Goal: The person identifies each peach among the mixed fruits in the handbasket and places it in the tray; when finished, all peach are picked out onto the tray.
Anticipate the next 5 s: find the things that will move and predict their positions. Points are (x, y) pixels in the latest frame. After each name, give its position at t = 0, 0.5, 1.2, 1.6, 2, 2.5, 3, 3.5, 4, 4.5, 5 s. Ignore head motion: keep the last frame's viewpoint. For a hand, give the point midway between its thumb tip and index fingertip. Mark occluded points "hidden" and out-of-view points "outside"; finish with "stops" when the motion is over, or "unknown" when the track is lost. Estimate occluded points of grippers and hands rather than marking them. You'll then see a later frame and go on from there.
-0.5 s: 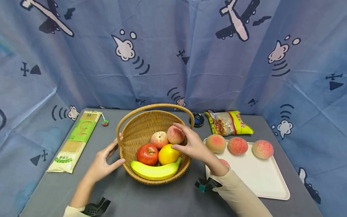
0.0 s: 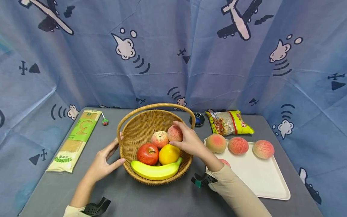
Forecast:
pink speckled peach: (176, 134) (174, 133) (173, 134) (172, 134) (172, 134) (170, 136) (198, 143) (238, 155) (246, 170) stops
right hand: (177, 132) (178, 132) (177, 132) (175, 133) (174, 134) (175, 135) (207, 142) (247, 155) (254, 168) (254, 169) (257, 167)

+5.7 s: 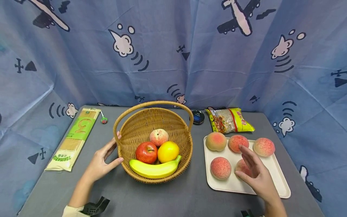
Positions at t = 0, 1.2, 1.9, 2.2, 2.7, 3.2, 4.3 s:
right hand: (244, 158) (163, 123) (160, 127) (161, 130) stops

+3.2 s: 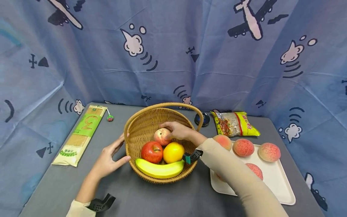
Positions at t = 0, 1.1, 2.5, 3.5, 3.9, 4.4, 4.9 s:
cream and pink peach: (163, 137) (162, 134) (172, 135) (188, 145) (213, 144) (250, 150) (280, 165)
right hand: (168, 132) (167, 133) (175, 133) (192, 142) (217, 140) (254, 147) (281, 160)

